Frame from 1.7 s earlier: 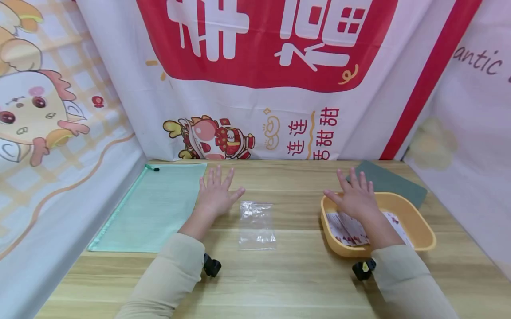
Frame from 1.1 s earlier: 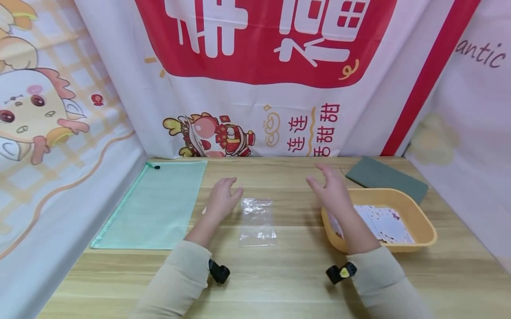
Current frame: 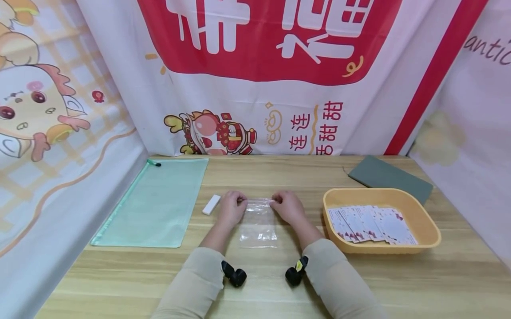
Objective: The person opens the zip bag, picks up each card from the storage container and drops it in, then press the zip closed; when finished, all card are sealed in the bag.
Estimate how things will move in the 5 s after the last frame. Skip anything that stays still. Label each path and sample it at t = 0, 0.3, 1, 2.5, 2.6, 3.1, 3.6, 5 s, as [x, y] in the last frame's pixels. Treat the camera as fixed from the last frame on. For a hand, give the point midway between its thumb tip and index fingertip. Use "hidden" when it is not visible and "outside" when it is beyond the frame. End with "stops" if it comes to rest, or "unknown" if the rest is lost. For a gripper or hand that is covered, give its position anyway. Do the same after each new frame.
small clear zip bag: [259, 222] [261, 224] [262, 220] [264, 194] [264, 194] [264, 197] [267, 196] [270, 196]
left hand: [243, 200] [245, 199] [250, 187] [257, 181] [258, 182] [259, 184] [260, 184] [255, 188]
right hand: [267, 200] [270, 200] [274, 195] [264, 201] [265, 201] [267, 202] [269, 202] [279, 195]

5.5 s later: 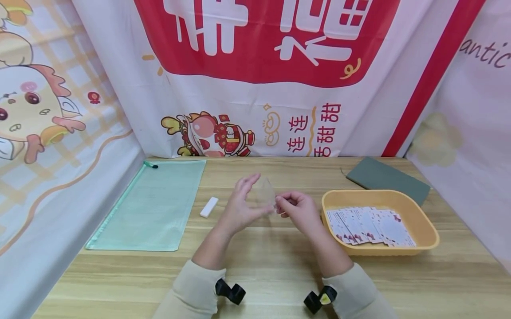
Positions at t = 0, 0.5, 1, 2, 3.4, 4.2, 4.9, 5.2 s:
small clear zip bag: [265, 195] [264, 196] [262, 197] [265, 209] [266, 215] stops
white card with red decorations: [394, 228] [394, 228] [394, 228] [394, 228] [391, 226] [375, 212] [334, 185] [312, 193]
left hand: [263, 190] [266, 196] [263, 194] [266, 207] [270, 215] stops
right hand: [273, 198] [273, 198] [275, 197] [318, 188] [370, 218] [377, 197] [352, 177] [329, 183]

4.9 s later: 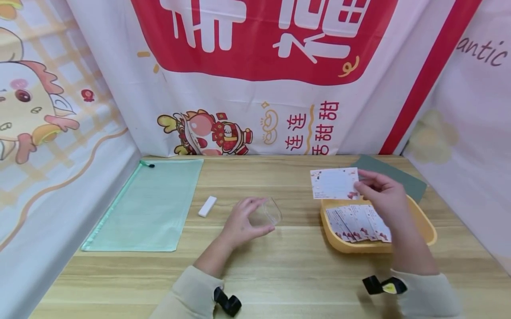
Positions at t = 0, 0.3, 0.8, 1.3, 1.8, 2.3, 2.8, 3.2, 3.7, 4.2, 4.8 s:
white card with red decorations: [335, 183] [312, 191] [293, 205] [284, 210] [277, 211] [269, 214] [264, 217] stops
right hand: [351, 175] [328, 181] [307, 195] [295, 199] [289, 202] [278, 208] [268, 214] [295, 201] [358, 197] [369, 212] [366, 214]

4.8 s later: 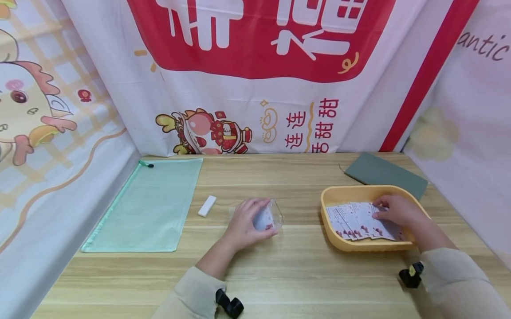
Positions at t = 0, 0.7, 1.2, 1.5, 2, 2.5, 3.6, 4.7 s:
white card with red decorations: [385, 222] [386, 217] [380, 206] [366, 194] [321, 196] [297, 210] [278, 213] [264, 216]
right hand: [367, 212] [374, 198] [379, 188] [372, 178] [338, 180] [312, 194] [287, 197] [269, 211]

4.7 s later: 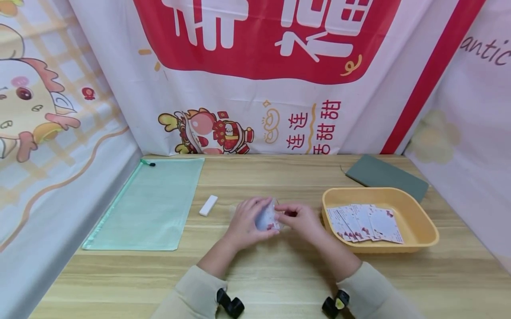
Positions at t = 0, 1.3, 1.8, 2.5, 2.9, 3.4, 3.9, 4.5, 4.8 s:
white card with red decorations: [384, 224] [384, 224] [383, 225] [380, 223] [372, 211] [355, 191] [308, 205] [299, 211] [297, 211]
right hand: [271, 212] [361, 200] [367, 213] [370, 208] [374, 195] [368, 179] [323, 193] [311, 197] [309, 195]

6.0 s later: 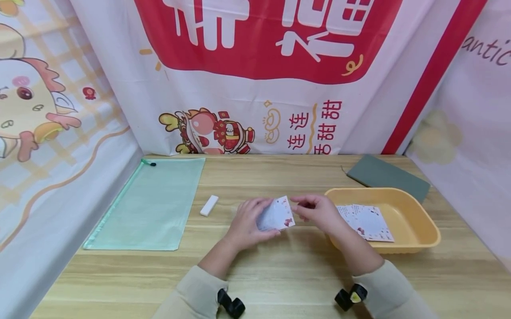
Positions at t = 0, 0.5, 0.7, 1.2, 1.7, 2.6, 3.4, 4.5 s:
white card with red decorations: [275, 215] [268, 217] stops
white card with red decorations: [373, 223] [373, 223] [373, 223] [373, 223] [373, 223] [374, 223] [372, 217] [322, 198]
right hand: [286, 203] [275, 211] [271, 214] [287, 205] [341, 195] [359, 212] [366, 202] [335, 185]

